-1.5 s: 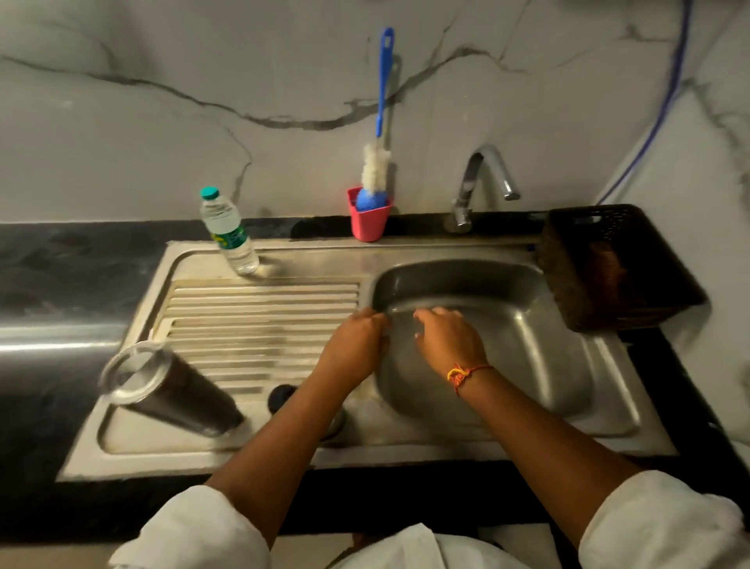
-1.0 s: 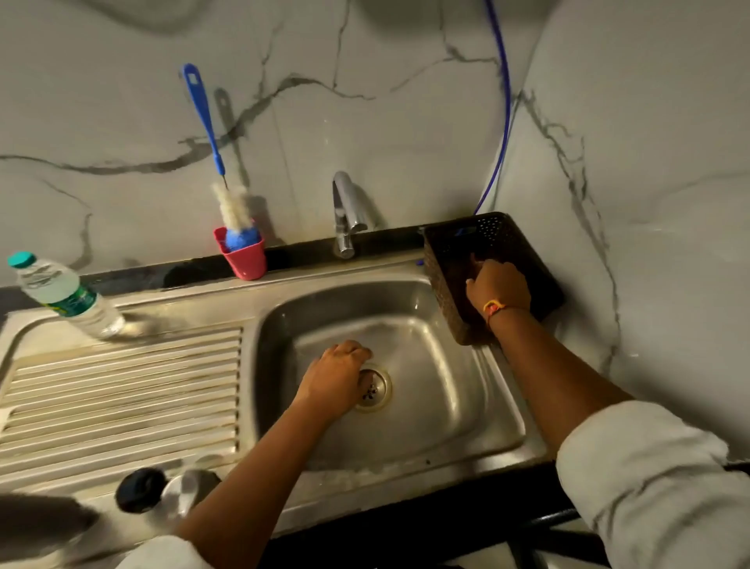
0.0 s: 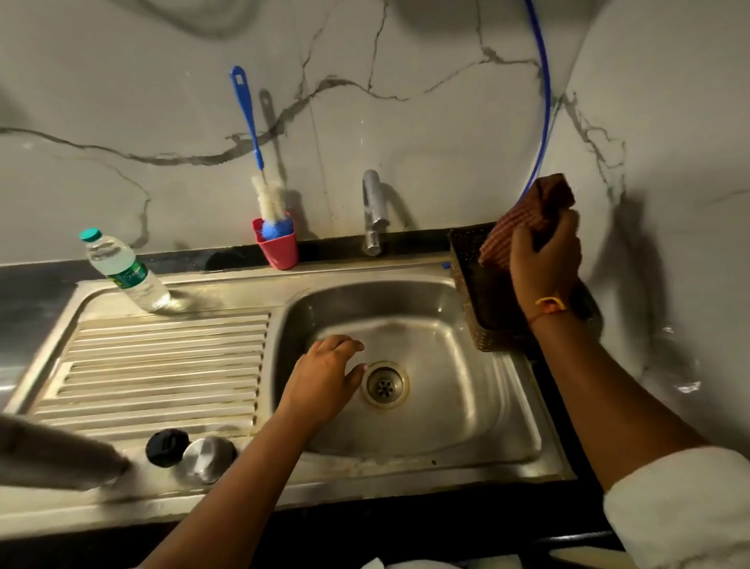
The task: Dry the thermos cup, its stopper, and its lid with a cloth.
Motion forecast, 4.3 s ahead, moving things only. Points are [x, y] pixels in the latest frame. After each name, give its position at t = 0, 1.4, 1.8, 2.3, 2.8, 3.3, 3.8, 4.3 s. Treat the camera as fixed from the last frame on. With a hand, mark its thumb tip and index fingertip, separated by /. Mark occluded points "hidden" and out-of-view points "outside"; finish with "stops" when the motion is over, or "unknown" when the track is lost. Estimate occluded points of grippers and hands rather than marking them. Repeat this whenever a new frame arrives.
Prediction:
red checkered cloth: [527, 219] [353, 364] [341, 384] [338, 417] [326, 424] [336, 421] [313, 409] [357, 430]
steel cup-shaped thermos lid: [207, 460] [330, 352] [323, 349] [315, 374] [300, 391] [300, 370] [300, 388] [320, 369]
left hand: [359, 366]/[358, 342] [331, 346]/[331, 347] [322, 322]/[333, 328] [304, 343]/[324, 351] [301, 371]/[321, 367] [288, 363]/[309, 354] [305, 371]/[323, 372] [298, 368]/[314, 355]
right hand: [520, 230]/[537, 215] [348, 337]/[339, 323] [335, 342]/[326, 325] [330, 365]/[324, 335] [323, 390]/[313, 355] [331, 366]/[328, 335] [322, 379]/[308, 348] [354, 363]/[344, 367]

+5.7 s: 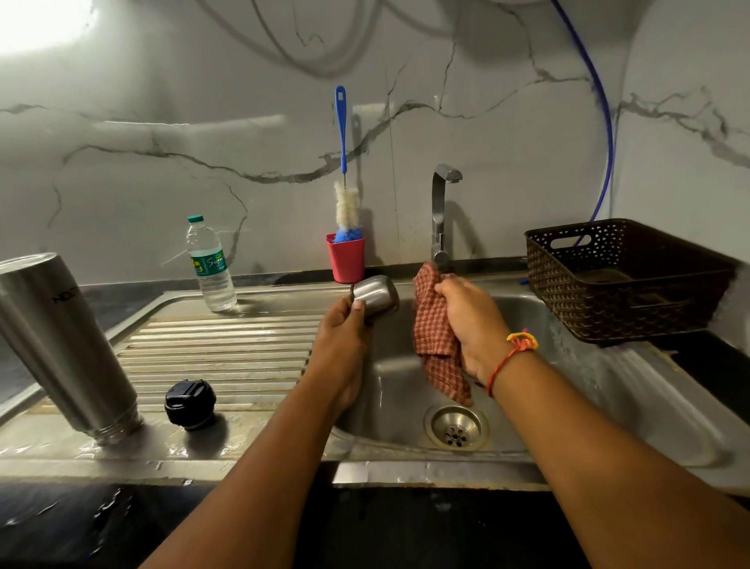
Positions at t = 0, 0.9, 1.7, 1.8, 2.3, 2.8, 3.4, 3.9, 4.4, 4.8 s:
red checkered cloth: [437, 334] [397, 321] [434, 345] [446, 341] [436, 344] [431, 359] [435, 352] [428, 334] [404, 326] [392, 301]
steel cup-shaped thermos lid: [375, 296] [354, 303] [395, 307] [400, 300] [395, 291] [393, 302] [364, 284] [357, 302] [359, 310] [377, 341]
left hand: [358, 302]/[375, 295] [347, 304]/[364, 300] [383, 312]/[400, 305] [381, 308]/[399, 300] [387, 316]/[397, 308] [385, 317]/[395, 306] [358, 291]/[365, 284] [361, 289]/[356, 287] [347, 282]/[362, 292] [376, 309]/[393, 342]
right hand: [436, 285]/[423, 291] [395, 318]/[381, 286] [425, 289]/[405, 276] [438, 291]/[418, 287] [428, 315]/[413, 325] [421, 308]/[410, 318] [418, 298]/[414, 314] [408, 275]/[398, 272] [371, 339]/[367, 319] [404, 323]/[391, 317]

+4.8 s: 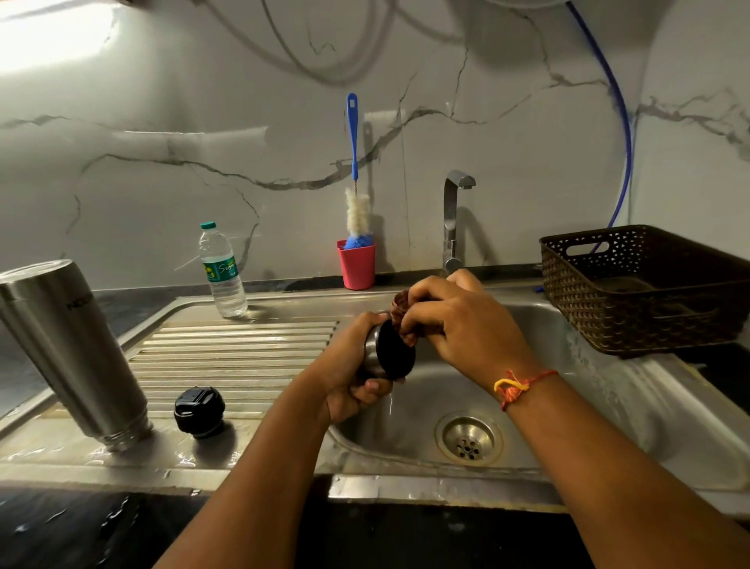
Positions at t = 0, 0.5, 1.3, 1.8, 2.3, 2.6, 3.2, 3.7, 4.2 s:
red checkered cloth: [404, 310] [469, 381] [437, 371] [411, 325] [442, 407] [394, 389] [413, 392] [416, 376] [418, 361]
steel cup-shaped thermos lid: [388, 350] [385, 344] [382, 349] [372, 329] [372, 332] [371, 326] [389, 327] stops
left hand: [388, 317]/[405, 351] [371, 313]/[392, 333] [360, 316]/[387, 334] [355, 308]/[382, 329] [362, 308]/[383, 323] [361, 298]/[386, 318] [381, 294]/[399, 301] [374, 297]/[393, 313] [393, 312]/[393, 306]
right hand: [416, 332]/[403, 326] [405, 340]/[402, 324] [390, 336]/[379, 322] [392, 331]/[398, 301] [384, 351]/[368, 331] [382, 369]/[359, 331] [407, 349]/[377, 335] [402, 347]/[383, 333] [437, 329]/[411, 309]

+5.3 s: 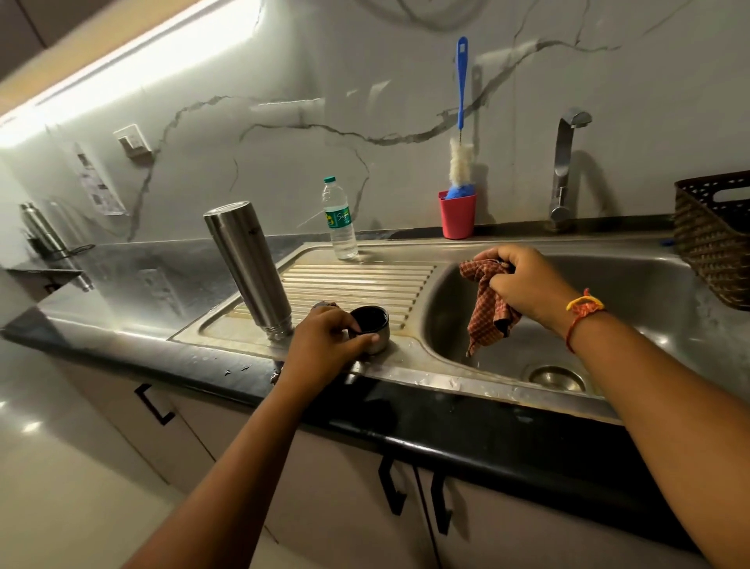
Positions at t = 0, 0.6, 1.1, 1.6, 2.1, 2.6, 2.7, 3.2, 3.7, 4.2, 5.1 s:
red checkered cloth: [489, 303] [489, 310] [492, 301] [520, 261] [506, 286] [514, 283] [509, 283] [506, 297] [526, 307] [523, 294] [526, 294]
black thermos stopper: [325, 310] [327, 317] [348, 258] [480, 224] [487, 236] [493, 239] [486, 237] [467, 240] [485, 253] [492, 265] [486, 269]
left hand: [374, 342]/[359, 335] [336, 312]/[326, 298] [359, 268]/[335, 242] [469, 209]/[479, 220] [486, 224]/[493, 222] [487, 224]/[495, 224] [478, 221]/[490, 224] [457, 227]/[478, 231] [472, 232]/[492, 243] [479, 239]/[496, 260] [476, 249]/[503, 266]
right hand: [499, 281]/[475, 261] [494, 285]/[471, 268] [501, 276]/[479, 253] [534, 211]/[529, 212] [506, 243]/[497, 207] [516, 238]/[506, 206] [509, 243]/[497, 209] [499, 253]/[487, 240] [517, 245]/[506, 241] [519, 257]/[491, 242] [522, 257]/[494, 240]

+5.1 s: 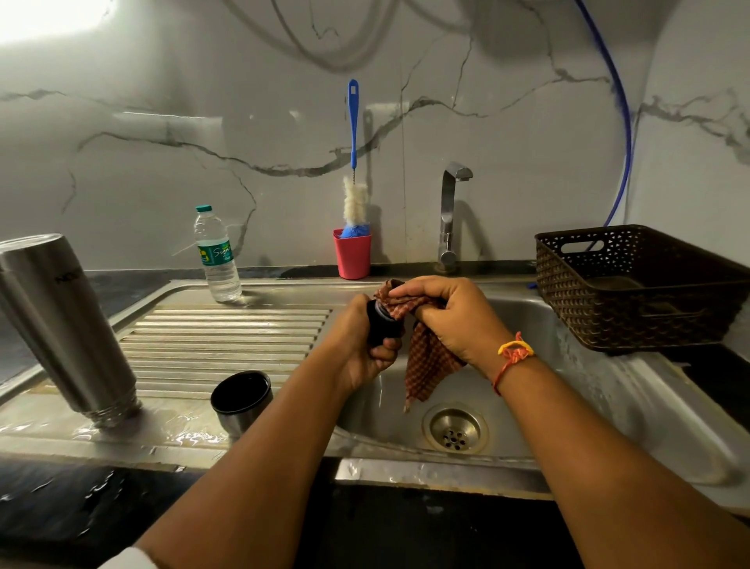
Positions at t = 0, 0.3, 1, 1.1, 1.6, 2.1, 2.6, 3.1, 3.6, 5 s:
red checkered cloth: [427, 348] [418, 350] [435, 352] [439, 351] [431, 369] [425, 365] [411, 356] [452, 355] [423, 344] [413, 356]
black thermos stopper: [384, 320] [375, 312] [398, 296] [397, 295] [378, 295] [385, 294] [388, 277] [405, 312] [385, 307] [384, 302]
left hand: [374, 297]/[401, 315] [363, 296]/[391, 308] [388, 285]/[391, 293] [394, 292]/[390, 287] [389, 292]/[382, 285] [390, 292]/[394, 288] [371, 270]/[395, 282] [396, 291]/[416, 304] [384, 291]/[408, 302] [375, 293]/[394, 311]
right hand: [420, 307]/[392, 290] [417, 309]/[390, 295] [423, 281]/[420, 271] [424, 280]/[418, 269] [413, 304]/[396, 274] [412, 298]/[393, 268] [417, 282]/[410, 268] [429, 294]/[406, 279] [417, 310]/[387, 276] [418, 301]/[393, 263]

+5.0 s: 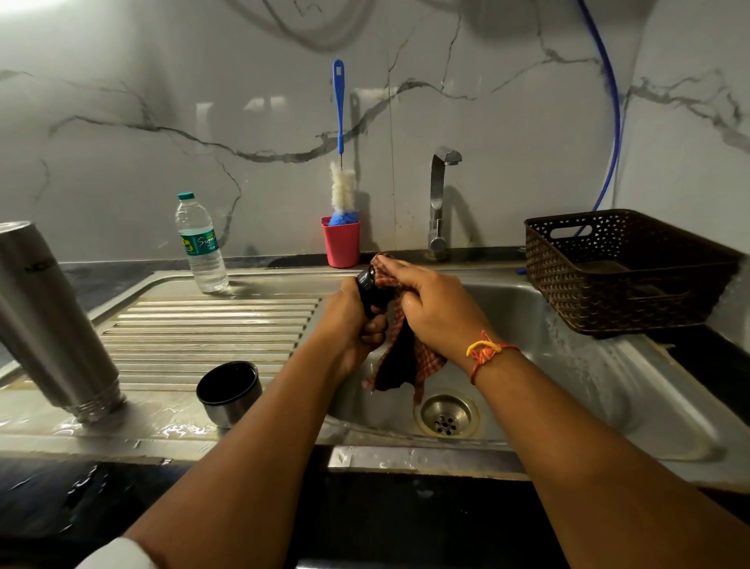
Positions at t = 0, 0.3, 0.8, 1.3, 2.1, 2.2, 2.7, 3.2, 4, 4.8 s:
red checkered cloth: [402, 343] [405, 336] [406, 338] [413, 340] [387, 361] [386, 360] [387, 363] [387, 364] [403, 337] [431, 318]
black thermos stopper: [373, 289] [366, 290] [361, 282] [364, 267] [176, 335] [156, 357] [174, 388] stops
steel thermos body: [50, 321] [50, 321] [50, 321] [50, 321] [50, 321] [50, 321] [50, 321] [20, 326] [149, 187] [349, 250]
left hand: [364, 280]/[383, 298] [362, 275]/[386, 287] [364, 274]/[378, 288] [361, 267]/[359, 270] [188, 336]/[154, 319] [170, 354]/[136, 338] [193, 394]/[161, 364] [115, 347]/[26, 354] [224, 233]/[162, 217] [370, 235]/[375, 253]
right hand: [406, 287]/[381, 249] [395, 295]/[367, 253] [402, 288]/[377, 247] [421, 281]/[409, 247] [384, 306]/[359, 276] [382, 308]/[357, 278] [383, 308]/[360, 280] [384, 308]/[361, 279] [411, 277]/[401, 259] [443, 256]/[415, 264]

